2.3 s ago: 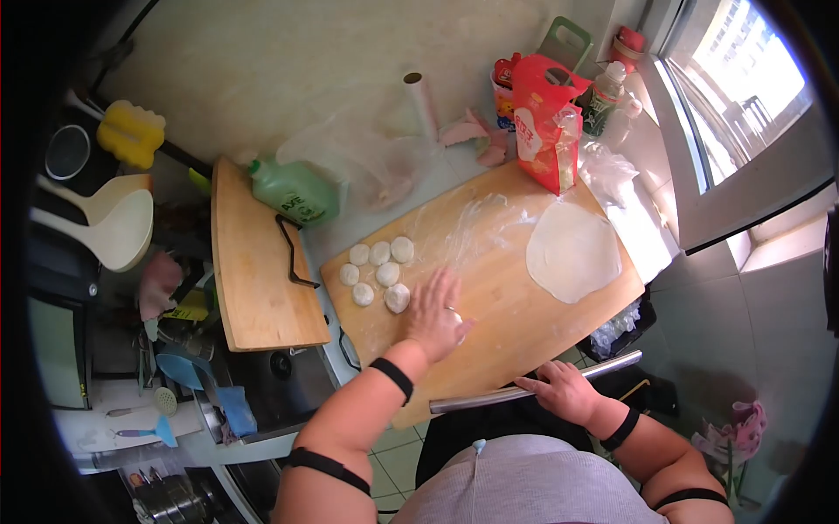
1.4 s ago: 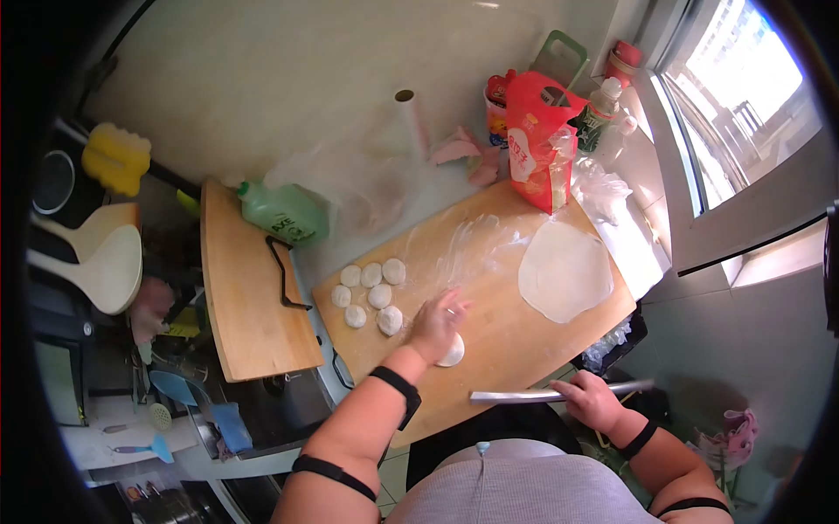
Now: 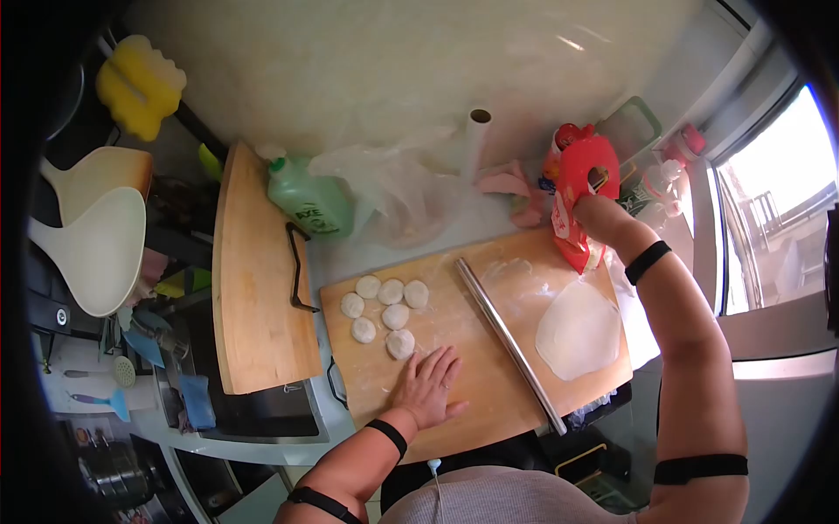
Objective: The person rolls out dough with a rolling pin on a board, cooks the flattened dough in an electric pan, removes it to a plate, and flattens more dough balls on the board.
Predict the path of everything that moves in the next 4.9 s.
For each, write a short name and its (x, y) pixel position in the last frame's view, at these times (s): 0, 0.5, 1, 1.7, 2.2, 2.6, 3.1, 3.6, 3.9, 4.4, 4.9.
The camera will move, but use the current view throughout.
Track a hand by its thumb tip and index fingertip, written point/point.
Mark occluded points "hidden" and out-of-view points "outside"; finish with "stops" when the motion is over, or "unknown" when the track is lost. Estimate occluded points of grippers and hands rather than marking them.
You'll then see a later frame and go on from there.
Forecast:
steel rolling pin: (511, 343) (511, 343) (511, 343) (511, 343) (509, 350) (547, 390) (538, 413) (524, 414) (539, 404) (545, 414) (545, 426)
piece of dough: hidden hidden hidden (429, 415) (442, 416) (419, 392) (429, 369) (445, 387) (454, 378) (450, 408) (466, 396)
left hand: (465, 403)/(456, 359) (464, 403)/(454, 359) (456, 396)/(451, 365) (415, 420)/(405, 408) (445, 415)/(431, 400) (416, 396)/(399, 376) (430, 371)/(411, 360) (476, 405)/(469, 373) (489, 411)/(482, 367) (446, 401)/(432, 385) (456, 390)/(454, 378)
right hand: (586, 222)/(583, 222) (572, 230)/(573, 226) (591, 204)/(594, 206) (477, 381)/(474, 365) (513, 368)/(517, 346) (550, 416)/(556, 394) (544, 436)/(549, 412) (535, 431)/(534, 409) (546, 428)/(548, 404) (551, 433)/(554, 412) (551, 440)/(553, 419)

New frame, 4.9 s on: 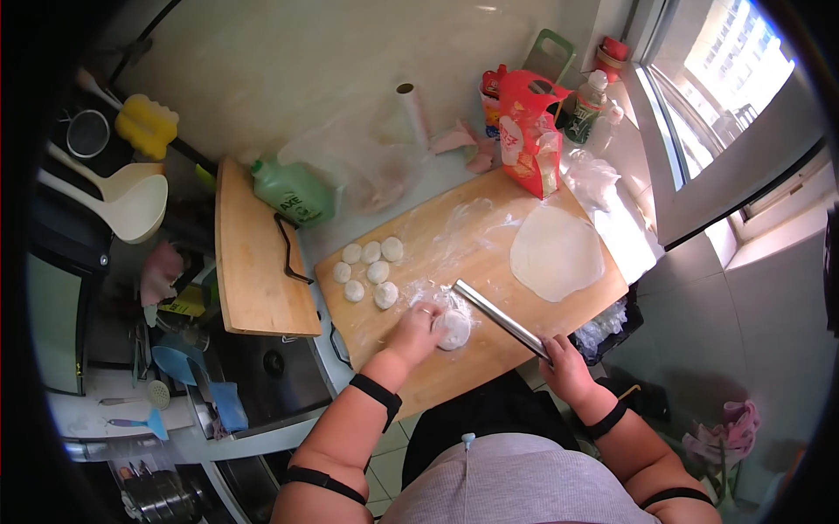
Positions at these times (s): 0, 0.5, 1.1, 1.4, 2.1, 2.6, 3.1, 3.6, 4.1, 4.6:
steel rolling pin: (531, 342) (485, 371) (481, 367) (444, 350) (401, 324) (427, 347) (397, 319) (417, 339) (420, 341) (398, 324)
piece of dough: (451, 329) (452, 335) (428, 336) (418, 354) (417, 354) (414, 351) (416, 357) (421, 358) (415, 360) (424, 363)
left hand: (441, 325)/(436, 314) (457, 335)/(452, 312) (430, 340)/(418, 326) (418, 357)/(407, 340) (408, 340)/(403, 340) (404, 348)/(399, 343) (403, 336)/(398, 343) (417, 360)/(412, 357) (401, 352)/(396, 351) (408, 346)/(400, 347)
right hand: (546, 360)/(541, 336) (498, 370)/(481, 360) (486, 372)/(467, 362) (453, 362)/(436, 356) (394, 316)/(390, 282) (436, 361)/(425, 322) (374, 306)/(376, 271) (418, 340)/(414, 304) (420, 345)/(413, 306) (372, 317)/(372, 280)

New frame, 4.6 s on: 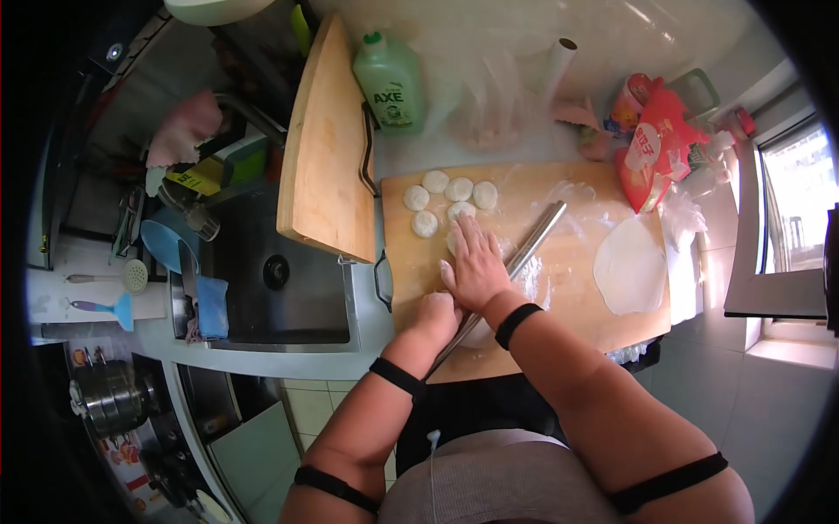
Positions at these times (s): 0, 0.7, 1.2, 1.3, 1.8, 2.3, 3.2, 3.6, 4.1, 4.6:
steel rolling pin: (496, 288) (501, 290) (530, 326) (520, 317) (522, 318) (501, 287) (503, 286) (527, 316) (523, 312) (504, 289)
left hand: (464, 307)/(452, 304) (468, 310)/(457, 310) (470, 332)/(469, 324) (473, 327)/(467, 320) (456, 308)/(452, 306) (466, 301)/(456, 302) (463, 294)/(453, 295) (469, 327)/(459, 317) (455, 301)/(452, 300) (464, 303)/(456, 303)
right hand: (445, 264)/(459, 222) (450, 271)/(467, 229) (511, 337)/(520, 294) (492, 317)/(504, 273) (495, 323)/(505, 278) (443, 261)/(459, 218) (449, 263)/(464, 219) (499, 320)/(507, 277) (490, 315)/(499, 271) (446, 266)/(458, 223)

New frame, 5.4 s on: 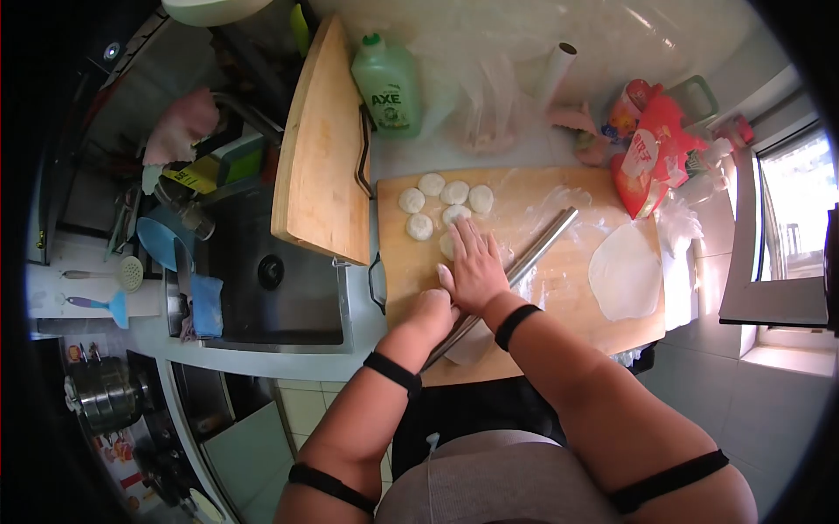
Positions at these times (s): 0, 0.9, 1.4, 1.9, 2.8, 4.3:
steel rolling pin: (499, 290) (494, 293) (515, 318) (521, 329) (528, 325) (601, 345)
piece of dough: (468, 341) (465, 341) (465, 343) (457, 342) (441, 331) (504, 322)
left hand: (460, 307)/(447, 304) (453, 307)/(441, 311) (452, 331)/(443, 323) (437, 311)/(433, 314) (431, 308)/(429, 311) (509, 324)/(513, 296)
right hand: (440, 267)/(456, 225) (439, 267)/(455, 225) (481, 321)/(489, 280) (496, 346)/(502, 299) (531, 334)/(518, 318) (607, 364)/(611, 341)

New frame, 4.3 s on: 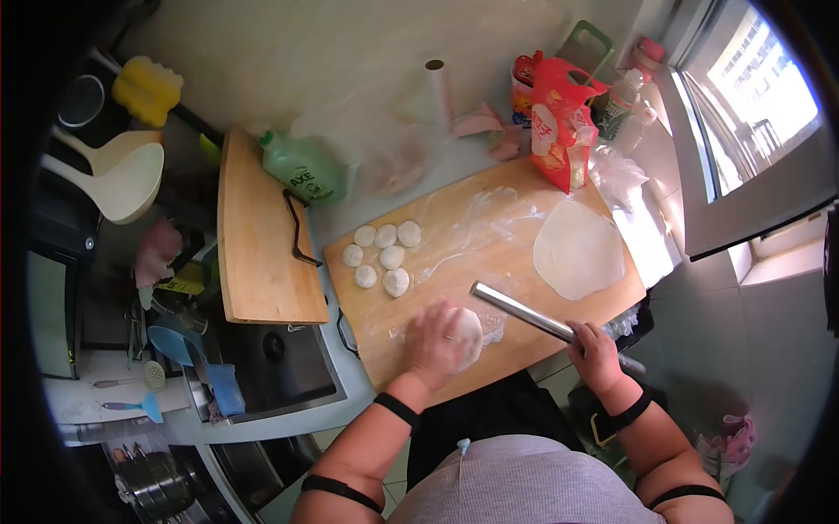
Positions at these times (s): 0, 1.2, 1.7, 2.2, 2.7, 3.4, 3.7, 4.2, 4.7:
steel rolling pin: (561, 330) (465, 361) (450, 317) (454, 315) (466, 338) (471, 361) (455, 340) (461, 354) (452, 332)
piece of dough: (459, 337) (451, 329) (451, 329) (451, 329) (454, 319) (447, 332) stops
left hand: (462, 337)/(457, 312) (428, 374)/(413, 339) (416, 315)/(386, 279) (420, 303)/(398, 267) (437, 296)/(432, 287) (415, 369)/(398, 351) (411, 350)/(389, 317) (432, 398)/(411, 357) (422, 352)/(394, 313)
right hand: (575, 346)/(570, 324) (471, 372)/(457, 351) (467, 284)/(476, 246) (478, 293)/(491, 251) (501, 345)/(494, 332) (504, 364)/(494, 351) (467, 335)/(465, 298) (487, 375)/(485, 331) (473, 334)/(476, 288)

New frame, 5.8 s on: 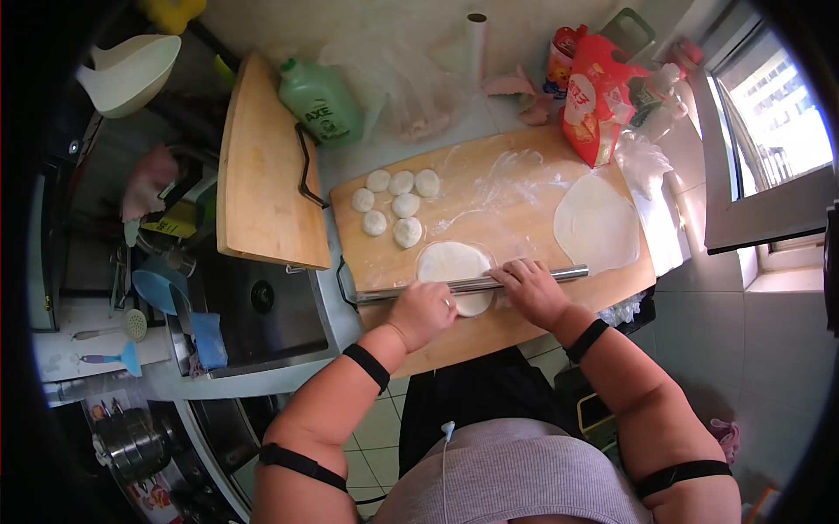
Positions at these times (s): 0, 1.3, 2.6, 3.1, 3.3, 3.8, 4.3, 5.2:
steel rolling pin: (475, 284) (467, 281) (467, 279) (544, 253) (549, 234) (518, 243) (452, 259) (489, 266)
piece of dough: (455, 276) (450, 272) (446, 272) (538, 243) (545, 219) (517, 233) (487, 248) (471, 253)
small dough ball: (401, 182) (401, 182) (401, 182) (401, 182) (395, 181) (378, 196) stops
small dough ball: (427, 183) (427, 183) (427, 183) (426, 180) (420, 182) (401, 216) stops
small dough ball: (405, 204) (405, 204) (405, 204) (403, 205) (397, 213) (382, 232) stops
small dough ball: (408, 232) (408, 232) (408, 232) (400, 229) (393, 238) (374, 260) stops
left hand: (451, 312)/(447, 307) (468, 315)/(459, 276) (436, 300)/(428, 264) (461, 238)/(465, 201) (435, 212)/(437, 183) (449, 297)/(451, 270) (430, 282)/(454, 283) (465, 283)/(466, 282)
right hand: (509, 291)/(495, 270) (447, 319)/(452, 269) (476, 290)/(457, 266) (545, 276)/(549, 244) (546, 252)/(557, 224) (515, 266)/(524, 236) (474, 332)/(477, 291) (547, 281)/(534, 265)

